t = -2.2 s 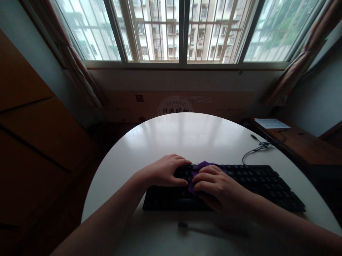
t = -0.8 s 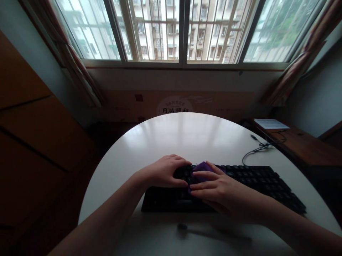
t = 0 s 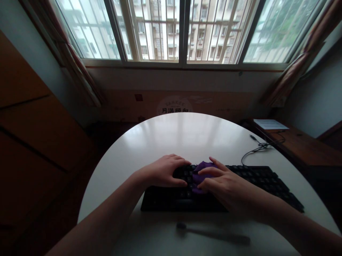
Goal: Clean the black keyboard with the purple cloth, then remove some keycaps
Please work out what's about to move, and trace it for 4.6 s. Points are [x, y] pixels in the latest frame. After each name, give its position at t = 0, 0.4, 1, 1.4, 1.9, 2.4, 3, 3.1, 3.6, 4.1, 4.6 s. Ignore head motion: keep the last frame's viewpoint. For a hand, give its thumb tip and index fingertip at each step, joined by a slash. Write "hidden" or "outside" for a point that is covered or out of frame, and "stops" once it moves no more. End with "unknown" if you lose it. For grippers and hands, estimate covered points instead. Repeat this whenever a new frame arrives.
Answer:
purple cloth: [204, 175] [203, 176] [204, 176] [204, 177] [204, 177] [205, 177] [205, 177] [206, 177] [269, 214] [211, 185] [207, 185]
right hand: [209, 190]/[198, 194] [210, 193]/[197, 194] [210, 194]/[197, 196] [212, 194]/[198, 196] [211, 194]/[198, 197] [213, 195]/[199, 198] [213, 196]/[200, 201] [214, 193]/[203, 200] [245, 190]/[240, 191] [211, 185]/[205, 184] [208, 186]/[203, 180]

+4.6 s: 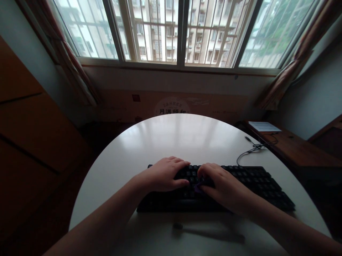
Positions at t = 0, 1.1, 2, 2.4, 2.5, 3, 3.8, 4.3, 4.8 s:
purple cloth: [204, 185] [202, 182] [220, 177] [216, 182] [215, 181] [215, 181] [212, 178] [212, 180] [213, 181]
left hand: [189, 184]/[193, 166] [189, 184]/[192, 167] [188, 184]/[192, 164] [189, 177]/[195, 164] stops
right hand: [205, 186]/[200, 180] [204, 183]/[198, 175] [217, 180]/[215, 180] [215, 189]/[213, 188] [214, 187]/[211, 185] [211, 185]/[212, 183] [207, 183]/[208, 183] [208, 185]/[209, 184] [209, 186]/[211, 186]

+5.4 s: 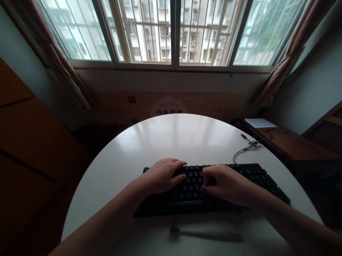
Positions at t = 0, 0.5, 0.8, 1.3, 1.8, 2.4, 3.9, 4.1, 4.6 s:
purple cloth: [210, 183] [209, 179] [220, 178] [217, 178] [215, 180] [216, 181] [215, 177] [229, 170] [224, 178]
right hand: [206, 188]/[208, 187] [205, 185]/[206, 185] [216, 188]/[218, 187] [214, 187]/[211, 183] [212, 186]/[212, 184] [213, 187]/[214, 187] [212, 183]/[215, 182] [221, 176]/[225, 175] [225, 188]/[218, 184]

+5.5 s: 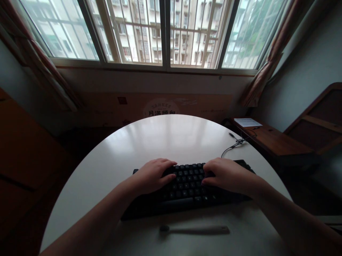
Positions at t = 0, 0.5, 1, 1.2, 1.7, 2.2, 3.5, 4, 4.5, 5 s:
purple cloth: [209, 176] [209, 176] [209, 176] [208, 173] [209, 173] [210, 175] [219, 171] [220, 172] [212, 174] [215, 173]
right hand: [204, 182]/[210, 181] [205, 182]/[211, 180] [205, 184]/[211, 183] [204, 180]/[211, 180] [204, 181]/[212, 180] [205, 181]/[211, 180] [220, 179]/[215, 177] [221, 181]/[220, 178] [212, 182]/[211, 181] [215, 182]/[214, 182]

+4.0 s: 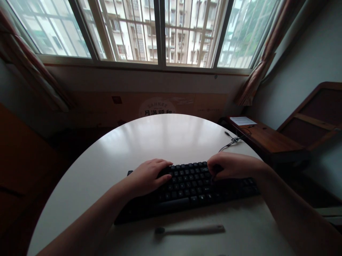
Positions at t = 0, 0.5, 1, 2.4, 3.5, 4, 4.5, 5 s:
purple cloth: [216, 171] [208, 173] [211, 173] [209, 174] [222, 162] [256, 149] [252, 168] [259, 169]
left hand: [171, 176]/[174, 166] [171, 175]/[174, 166] [171, 176]/[174, 166] [171, 176]/[175, 167] [170, 174]/[174, 165] [148, 150]/[149, 151] [145, 148]/[144, 151] unknown
right hand: [217, 180]/[216, 177] [208, 181]/[207, 180] [211, 181]/[210, 181] [210, 182]/[209, 182] [217, 172]/[218, 169] [244, 133]/[248, 133] [243, 163]/[242, 162] [264, 159]/[262, 158]

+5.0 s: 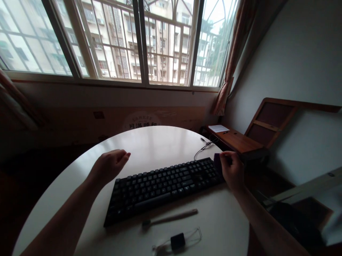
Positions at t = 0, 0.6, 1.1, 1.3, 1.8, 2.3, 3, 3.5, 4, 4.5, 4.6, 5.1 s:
purple cloth: [220, 163] [237, 159] [202, 173] [202, 173] [208, 171] [203, 173] [235, 171] [214, 174] stops
right hand: [221, 155]/[221, 155] [240, 154]/[240, 151] [200, 177]/[193, 175] [199, 178]/[193, 178] [207, 172]/[203, 173] [199, 176]/[194, 178] [236, 155]/[227, 152] [212, 172]/[206, 165] [207, 169]/[208, 153] stops

